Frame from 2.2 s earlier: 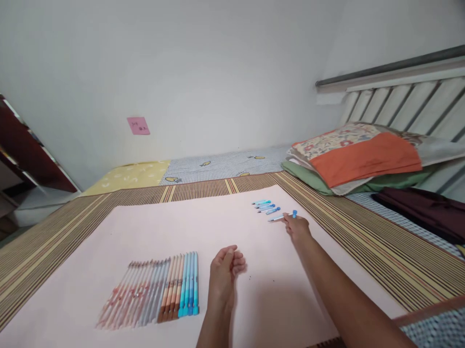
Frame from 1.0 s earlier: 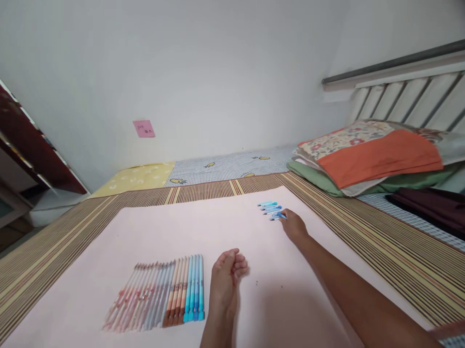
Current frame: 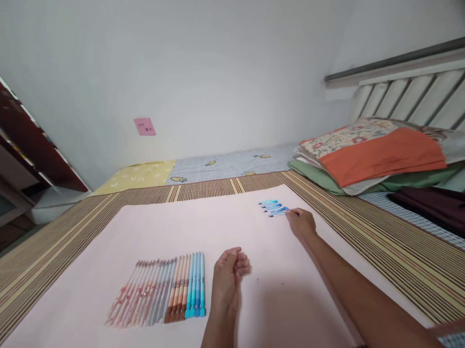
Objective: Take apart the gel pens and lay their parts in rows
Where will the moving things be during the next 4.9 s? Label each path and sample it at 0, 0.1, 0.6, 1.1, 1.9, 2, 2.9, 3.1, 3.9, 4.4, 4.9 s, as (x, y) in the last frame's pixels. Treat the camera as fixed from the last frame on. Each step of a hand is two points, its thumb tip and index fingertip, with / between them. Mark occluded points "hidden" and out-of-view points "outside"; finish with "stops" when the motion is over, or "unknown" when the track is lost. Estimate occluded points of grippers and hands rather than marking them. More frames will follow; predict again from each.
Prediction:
blue pen barrel: (289, 211) (290, 211) (289, 212) (287, 220) (280, 215) stops
left hand: (240, 247)/(240, 250) (238, 247)/(238, 249) (223, 245)/(224, 244) (221, 245)/(223, 244) (213, 244)/(214, 242) (208, 244)/(208, 241) (204, 246)/(207, 241) (202, 246)/(205, 241) (208, 247)/(212, 242) (204, 246)/(207, 241) (182, 247)/(184, 241)
right hand: (288, 211)/(288, 215) (288, 211)/(289, 216) (289, 214)/(289, 217) (288, 209)/(290, 212) (280, 216)/(276, 214) (269, 221)/(265, 220) (236, 250)/(234, 255) (248, 246)/(245, 250) (282, 218)/(282, 220) (281, 222)/(279, 224) (242, 244)/(238, 247)

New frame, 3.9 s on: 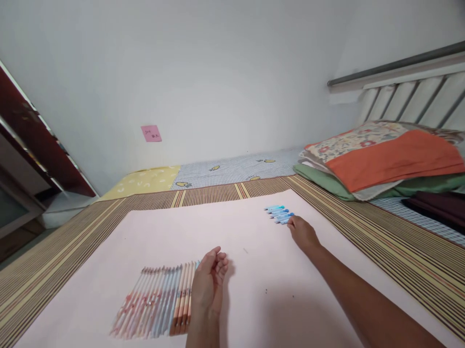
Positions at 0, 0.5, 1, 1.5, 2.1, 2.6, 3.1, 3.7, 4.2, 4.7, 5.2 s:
turquoise gel pen (barrel): (209, 294) (209, 294) (209, 294) (209, 294) (209, 294) (209, 294) (209, 294) (214, 289) (226, 282) (252, 251) (251, 246)
left hand: (214, 254)/(218, 248) (210, 253)/(213, 248) (188, 254)/(190, 248) (188, 253)/(188, 248) (165, 266)/(165, 262) unknown
right hand: (290, 224)/(289, 226) (289, 228)/(287, 230) (249, 251)/(245, 254) (222, 251)/(216, 252) outside outside (213, 320)/(212, 310) (222, 303)/(220, 295) (238, 283)/(238, 282) (266, 247)/(266, 253) (269, 234)/(263, 238)

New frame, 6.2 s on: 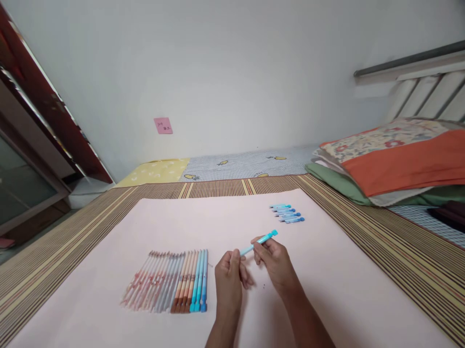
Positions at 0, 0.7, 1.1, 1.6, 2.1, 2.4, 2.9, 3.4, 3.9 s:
turquoise gel pen (barrel): (257, 245) (258, 245) (255, 243) (257, 242) (259, 242) (258, 242) (271, 235) (280, 245) (277, 245)
right hand: (254, 240)/(252, 245) (256, 240)/(253, 243) (255, 239)/(255, 248) (256, 239)/(252, 240) (255, 240)/(251, 241) (256, 239)/(251, 240) (263, 236)/(257, 236) (268, 237)/(269, 237) (275, 236)/(269, 233)

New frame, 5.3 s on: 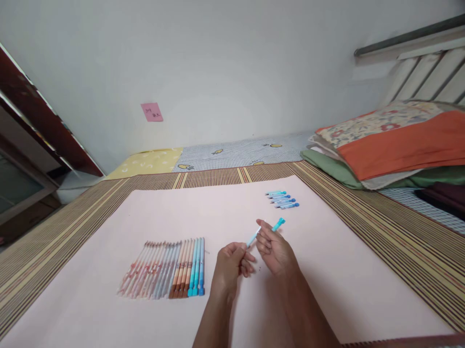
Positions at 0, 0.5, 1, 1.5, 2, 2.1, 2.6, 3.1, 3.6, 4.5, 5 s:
turquoise gel pen (barrel): (275, 227) (273, 228) (267, 227) (260, 227) (265, 226) (265, 226) (266, 226) (302, 222) (346, 233) (334, 232) (324, 225)
pen front section with refill: (251, 241) (242, 238) (247, 239) (247, 239) (250, 236) (249, 237) (251, 240) (285, 226) (295, 214) (287, 206) (286, 208)
left hand: (249, 241)/(247, 250) (241, 237)/(240, 243) (251, 243)/(249, 247) (250, 242)/(248, 249) (249, 242)/(245, 241) (249, 242)/(244, 237) (253, 243)/(253, 239) (285, 230)/(289, 234) (287, 216)/(292, 219) (283, 209)/(287, 207) (289, 218)/(296, 219)
right hand: (261, 222)/(260, 222) (258, 222)/(254, 222) (253, 222)/(246, 224) (244, 226)/(248, 234) (251, 221)/(252, 230) unknown

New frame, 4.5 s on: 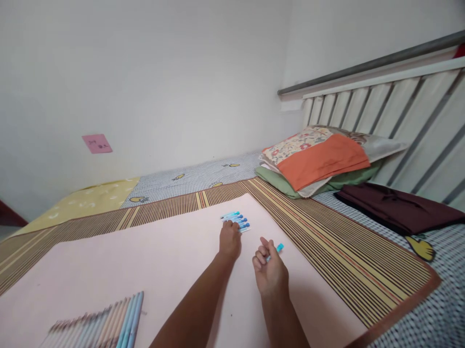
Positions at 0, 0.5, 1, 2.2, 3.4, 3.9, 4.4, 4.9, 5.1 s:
turquoise gel pen (barrel): (276, 251) (267, 246) (262, 244) (246, 237) stops
left hand: (238, 233)/(242, 230) (241, 243)/(246, 244) (255, 251)/(253, 252) (244, 244)/(242, 242) (230, 229)/(238, 231) (239, 242)/(237, 241) (243, 242)/(241, 237) (246, 251)/(243, 245) (240, 275)/(240, 274)
right hand: (269, 238)/(263, 238) (258, 237)/(253, 238) (250, 237)/(248, 239) (272, 240)/(268, 237) (273, 237)/(269, 235) (273, 238)/(270, 236) (270, 238)/(269, 237) stops

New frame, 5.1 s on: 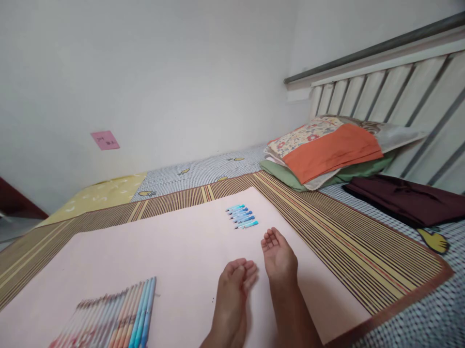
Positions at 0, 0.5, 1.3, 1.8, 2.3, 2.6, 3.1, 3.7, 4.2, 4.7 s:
blue gel pen: (150, 311) (150, 311) (159, 301) (165, 307) (160, 289) (180, 282) (199, 276) (198, 276) (205, 269) (205, 269)
left hand: (245, 264)/(246, 263) (142, 305)/(142, 316) (158, 307)/(158, 305) (163, 307)/(164, 309) (164, 288)/(154, 291) (181, 287)/(176, 282) (192, 287)/(191, 284) (180, 282)/(195, 291) (184, 284)/(195, 287) (179, 282)/(194, 294)
right hand: (272, 230)/(273, 229) (260, 234)/(262, 235) (254, 235)/(256, 235) (253, 236)/(256, 236) (246, 235)/(245, 235) (198, 275)/(200, 266) (202, 263)/(206, 266) (195, 268)/(201, 274) (201, 263)/(206, 267) (204, 263)/(207, 262)

